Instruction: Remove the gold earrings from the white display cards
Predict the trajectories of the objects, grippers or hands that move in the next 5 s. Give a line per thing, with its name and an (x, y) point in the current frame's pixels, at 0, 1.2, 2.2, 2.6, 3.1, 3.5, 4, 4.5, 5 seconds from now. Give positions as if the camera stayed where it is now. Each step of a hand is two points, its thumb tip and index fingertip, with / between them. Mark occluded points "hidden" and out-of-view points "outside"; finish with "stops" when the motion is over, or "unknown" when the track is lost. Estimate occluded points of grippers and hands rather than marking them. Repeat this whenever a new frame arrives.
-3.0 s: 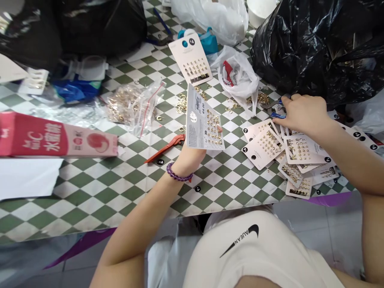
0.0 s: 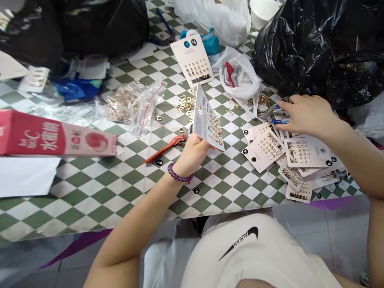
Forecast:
left hand: (219, 136)/(215, 143) (216, 136)/(216, 133) (217, 137)/(215, 133) (216, 136)/(215, 137) (217, 137)/(218, 133) (218, 136)/(217, 135) stops
right hand: (274, 125)/(277, 104) (269, 123)/(274, 104) (280, 116)/(279, 98) (277, 119)/(278, 99) (277, 120)/(277, 99) (276, 119)/(278, 103) (275, 119)/(280, 98) (271, 125)/(278, 103) (271, 124)/(279, 103)

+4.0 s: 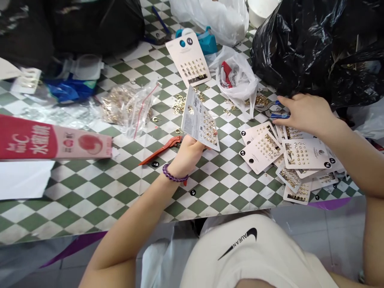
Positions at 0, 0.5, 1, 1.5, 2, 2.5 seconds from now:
white display card with gold earrings: (200, 120) (200, 121) (201, 120) (194, 126) (215, 139) (234, 151)
blue-handled pliers: (274, 110) (273, 114) (272, 114) (240, 155) (237, 157) hidden
right hand: (273, 120)/(278, 98) (269, 126)/(277, 103) (269, 125)/(278, 103) (233, 171)/(236, 142) (230, 171)/(231, 143) (232, 172)/(229, 148)

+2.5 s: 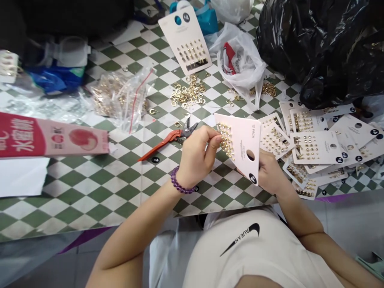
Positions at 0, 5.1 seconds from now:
white display card with gold earrings: (239, 146) (225, 163)
left hand: (220, 136)/(219, 143) (226, 142)/(226, 143)
right hand: (236, 168)/(233, 142) (262, 150)/(260, 137)

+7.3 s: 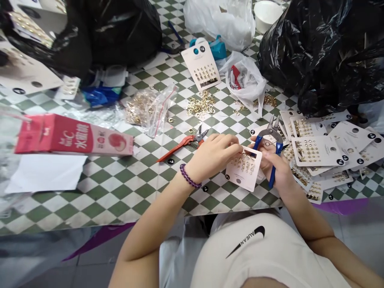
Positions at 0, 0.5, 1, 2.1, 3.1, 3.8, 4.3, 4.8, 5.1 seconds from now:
white display card with gold earrings: (244, 168) (238, 175) (236, 150) (191, 112) (198, 115) (199, 114) (199, 116) (203, 117) (202, 124)
blue-handled pliers: (270, 145) (271, 156) (311, 122) (283, 105) (283, 103) (284, 105) (282, 107) (282, 108) (277, 139)
left hand: (240, 152)/(240, 150) (235, 160)/(232, 160) (229, 141)/(229, 143) (214, 128)/(218, 133) (219, 131)/(220, 131) (218, 130)/(219, 131) (222, 128)/(220, 131) (225, 132)/(222, 132) (227, 131)/(228, 131)
right hand: (262, 150)/(252, 139) (263, 165)/(255, 149) (304, 128)/(311, 101) (283, 116)/(291, 98) (283, 113)/(292, 98) (284, 115)/(294, 99) (281, 116)/(293, 102) (278, 116)/(292, 107) (267, 147)/(267, 126)

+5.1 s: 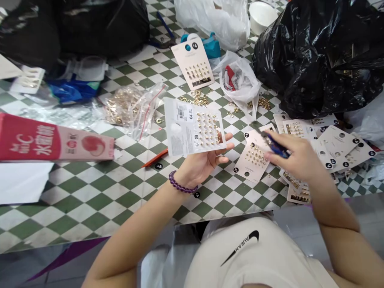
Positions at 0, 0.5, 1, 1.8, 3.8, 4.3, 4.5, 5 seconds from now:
white display card with gold earrings: (194, 127) (222, 151) (215, 149) (219, 151) (221, 156) (222, 143) (222, 137) (223, 123)
blue-handled pliers: (272, 143) (248, 154) (248, 155) stops
left hand: (221, 134)/(223, 135) (228, 141)/(223, 142) (231, 149)/(230, 142) (230, 145)/(228, 146) (224, 144)/(226, 143) unknown
right hand: (261, 152)/(262, 130) (243, 166)/(243, 143) (243, 169)/(242, 145) (243, 167)/(245, 143) (245, 166)/(246, 145) (246, 167)/(246, 146) (248, 164)/(250, 143) (243, 170)/(240, 153)

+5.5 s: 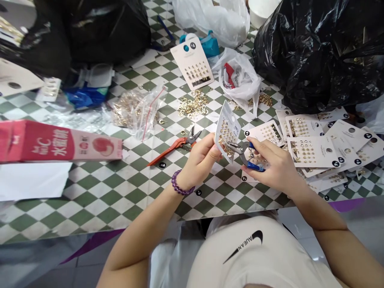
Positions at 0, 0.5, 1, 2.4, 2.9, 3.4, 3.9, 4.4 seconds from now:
white display card with gold earrings: (227, 132) (227, 137) (221, 133) (194, 119) (193, 118) (195, 118) (198, 122) (198, 122)
blue-handled pliers: (245, 154) (245, 156) (249, 153) (251, 66) (251, 69) (250, 73) stops
left hand: (221, 146)/(225, 153) (223, 148)/(223, 157) (215, 138)/(217, 146) (183, 122)/(193, 131) (183, 122)/(194, 131) (185, 122)/(195, 131) (188, 121)/(191, 139) (188, 122)/(192, 134)
right hand: (242, 165)/(247, 139) (244, 166)/(246, 143) (245, 165)/(246, 143) (247, 56)/(250, 63) (252, 57)/(250, 60) (249, 59)/(249, 64) (251, 59)/(249, 63) (254, 70)/(250, 62)

